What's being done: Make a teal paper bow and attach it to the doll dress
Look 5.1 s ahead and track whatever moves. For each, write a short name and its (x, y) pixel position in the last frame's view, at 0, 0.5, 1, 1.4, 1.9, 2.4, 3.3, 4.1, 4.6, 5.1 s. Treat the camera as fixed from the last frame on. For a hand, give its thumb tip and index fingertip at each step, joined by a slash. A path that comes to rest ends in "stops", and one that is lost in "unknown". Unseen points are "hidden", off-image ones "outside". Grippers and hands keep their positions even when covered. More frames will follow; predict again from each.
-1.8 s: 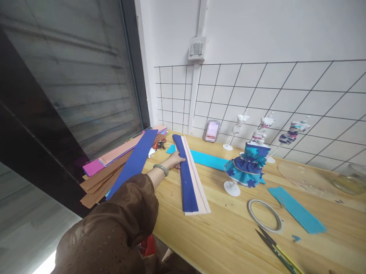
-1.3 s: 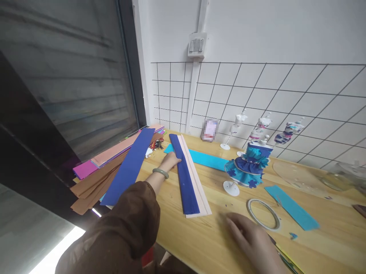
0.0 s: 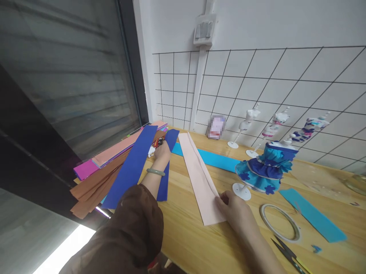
pale pink paper strip: (199, 178) (199, 177) (216, 209) (229, 229) (230, 238) (224, 230) (227, 235) (241, 231) (239, 225) (239, 226)
black and yellow scissors: (290, 256) (290, 256) (290, 256) (290, 256) (295, 258) (286, 234) hidden outside stops
right hand: (218, 197)/(219, 203) (218, 199)/(217, 199) (247, 239)/(245, 247) outside outside/(302, 265) (307, 254)/(294, 240) (321, 226)/(320, 227) outside/(308, 268) (304, 264)/(293, 249) unknown

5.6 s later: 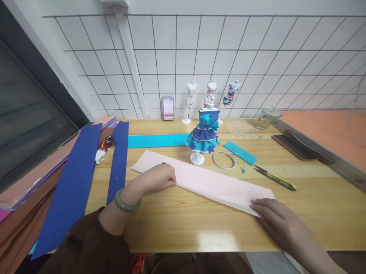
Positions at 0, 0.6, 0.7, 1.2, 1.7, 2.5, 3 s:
left hand: (176, 182)/(175, 187) (174, 178)/(172, 182) (175, 177)/(172, 181) (173, 177)/(169, 179) stops
right hand: (261, 216)/(253, 206) (275, 217)/(270, 217) (276, 217)/(271, 218) (277, 218)/(277, 222) unknown

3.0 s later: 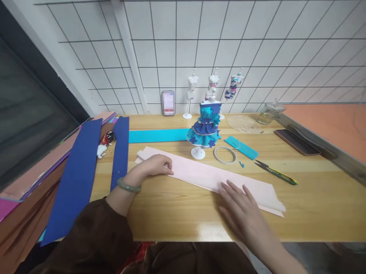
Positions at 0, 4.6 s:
left hand: (174, 175)/(169, 172) (147, 160)/(145, 155)

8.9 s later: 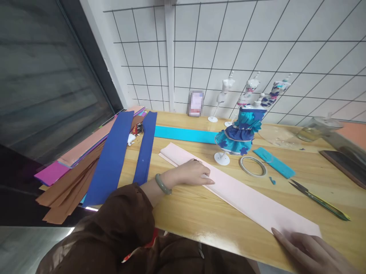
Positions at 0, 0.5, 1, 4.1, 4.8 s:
left hand: (214, 184)/(205, 181) (207, 181)/(200, 179) (201, 181)/(196, 176) (183, 158)/(188, 157) (222, 190)/(217, 185)

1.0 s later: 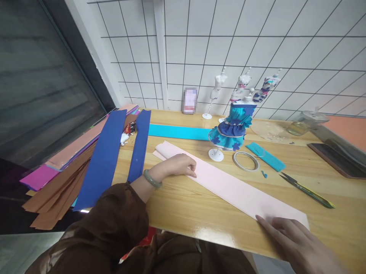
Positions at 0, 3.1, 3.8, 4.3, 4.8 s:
pale pink paper strip: (225, 186) (225, 186) (222, 184) (219, 182) (219, 182)
left hand: (196, 178)/(191, 173) (178, 156)/(182, 154) (215, 186)/(211, 181) (214, 185)/(212, 180) (214, 186)/(209, 181)
right hand: (281, 242)/(259, 218) (278, 241)/(256, 217) (279, 239)/(258, 217) (295, 234)/(284, 221) (298, 244)/(297, 242)

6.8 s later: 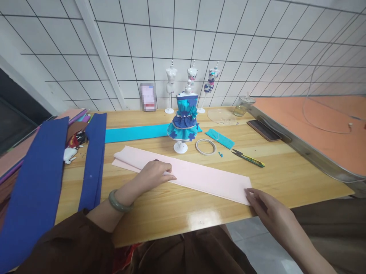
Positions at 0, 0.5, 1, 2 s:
pale pink paper strip: (184, 175) (185, 174) (190, 177) (176, 172)
left hand: (175, 177)/(168, 176) (175, 179)/(167, 177) (174, 180)/(166, 177) (124, 165)/(128, 159)
right hand: (249, 198)/(247, 195) (241, 207)/(224, 193) (197, 204)/(194, 190) unknown

